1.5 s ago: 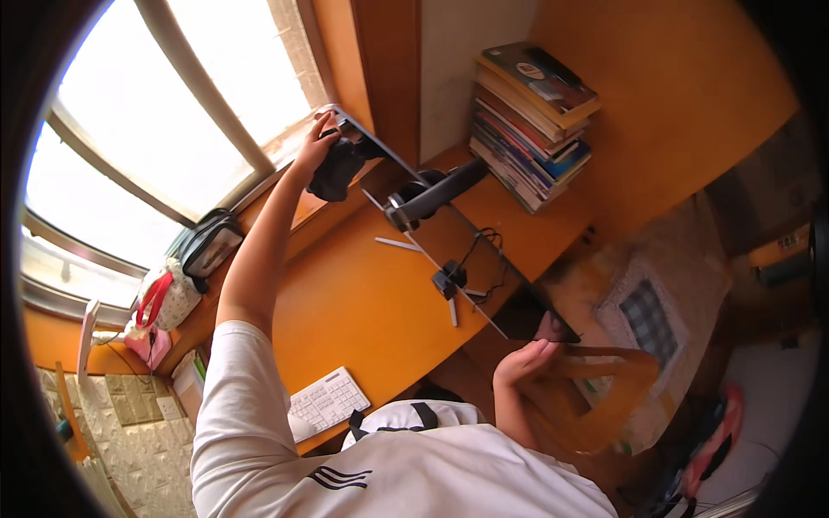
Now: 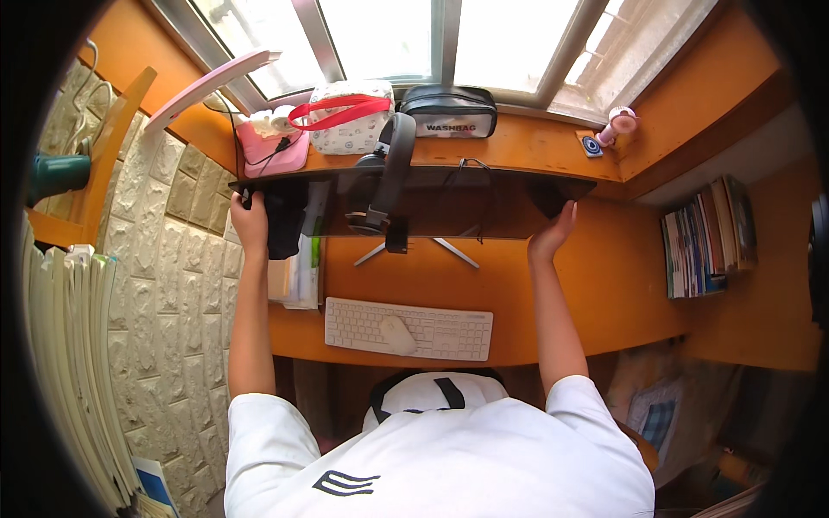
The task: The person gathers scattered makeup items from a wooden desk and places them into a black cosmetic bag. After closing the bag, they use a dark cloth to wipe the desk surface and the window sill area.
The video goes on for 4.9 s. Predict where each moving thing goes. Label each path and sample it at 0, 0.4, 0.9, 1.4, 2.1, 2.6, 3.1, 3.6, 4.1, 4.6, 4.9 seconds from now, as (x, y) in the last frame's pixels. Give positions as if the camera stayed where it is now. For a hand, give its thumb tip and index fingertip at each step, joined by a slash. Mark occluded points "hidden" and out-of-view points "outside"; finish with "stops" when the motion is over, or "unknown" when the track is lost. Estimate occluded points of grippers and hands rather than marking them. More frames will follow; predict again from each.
black monitor with headphones and webcam: (414, 201) (430, 208) stops
white keyboard with mouse: (408, 329) (408, 329) (404, 333) (401, 295) (413, 291) stops
dark cloth: (282, 227) (282, 263) (360, 374) (362, 344) (484, 344) (551, 336) (491, 319) (641, 280) (551, 225) (558, 226) (577, 238)
left hand: (255, 190)/(250, 191) (259, 232)/(255, 231) (352, 348)/(352, 349) (348, 313)/(354, 318) (466, 310)/(479, 310) (554, 364)/(563, 362) (547, 385)/(558, 376) (587, 320)/(588, 315) (609, 292)/(608, 287) (606, 275)/(605, 273) (601, 273)/(600, 273)
right hand: (571, 203)/(563, 189) (527, 252)/(546, 238) (462, 364)/(474, 322) (461, 323)/(476, 280) (492, 363)/(506, 331) (544, 348)/(564, 324) (477, 344)/(476, 325) (617, 282)/(632, 268) (547, 247)/(546, 230) (545, 247)/(546, 232) (565, 257)/(571, 238)

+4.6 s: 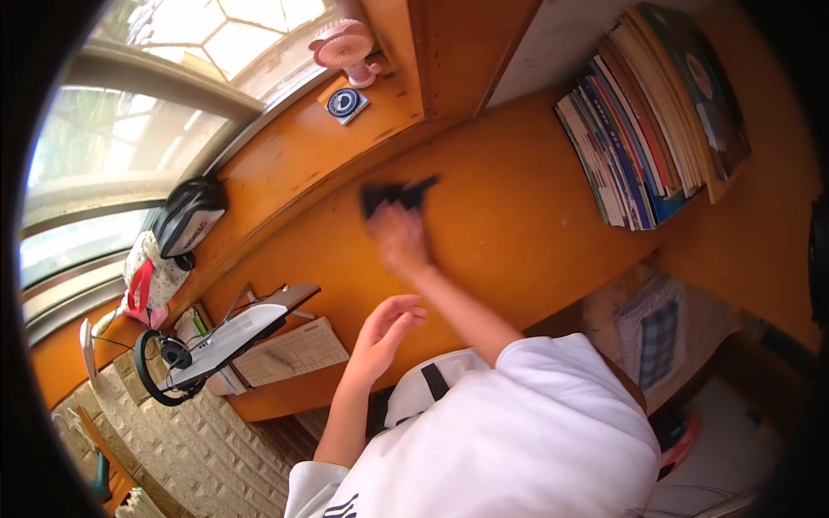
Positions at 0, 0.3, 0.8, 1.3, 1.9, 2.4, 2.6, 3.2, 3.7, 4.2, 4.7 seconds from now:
dark cloth: (395, 202) (425, 204) (520, 129) (577, 260) (559, 263) (640, 227) (622, 226) (646, 234) (571, 279) (416, 342) (516, 296)
left hand: (409, 317)/(420, 302) (403, 314)/(415, 302) (406, 313)/(418, 303) (419, 319)/(429, 310) (460, 323)/(466, 315) (468, 328)/(474, 321) (482, 333)/(488, 326) (479, 333)/(484, 326) (449, 365)/(457, 356) (393, 430)/(401, 421) (350, 425)/(356, 418)
right hand: (388, 239)/(380, 221) (418, 238)/(414, 212) (502, 136)/(521, 107) (565, 268)/(580, 238) (542, 281)/(548, 255) (626, 233)/(638, 210) (607, 232)/(616, 206) (632, 240)/(649, 220) (552, 294)/(568, 266) (403, 349)/(397, 330) (485, 305)/(512, 279)

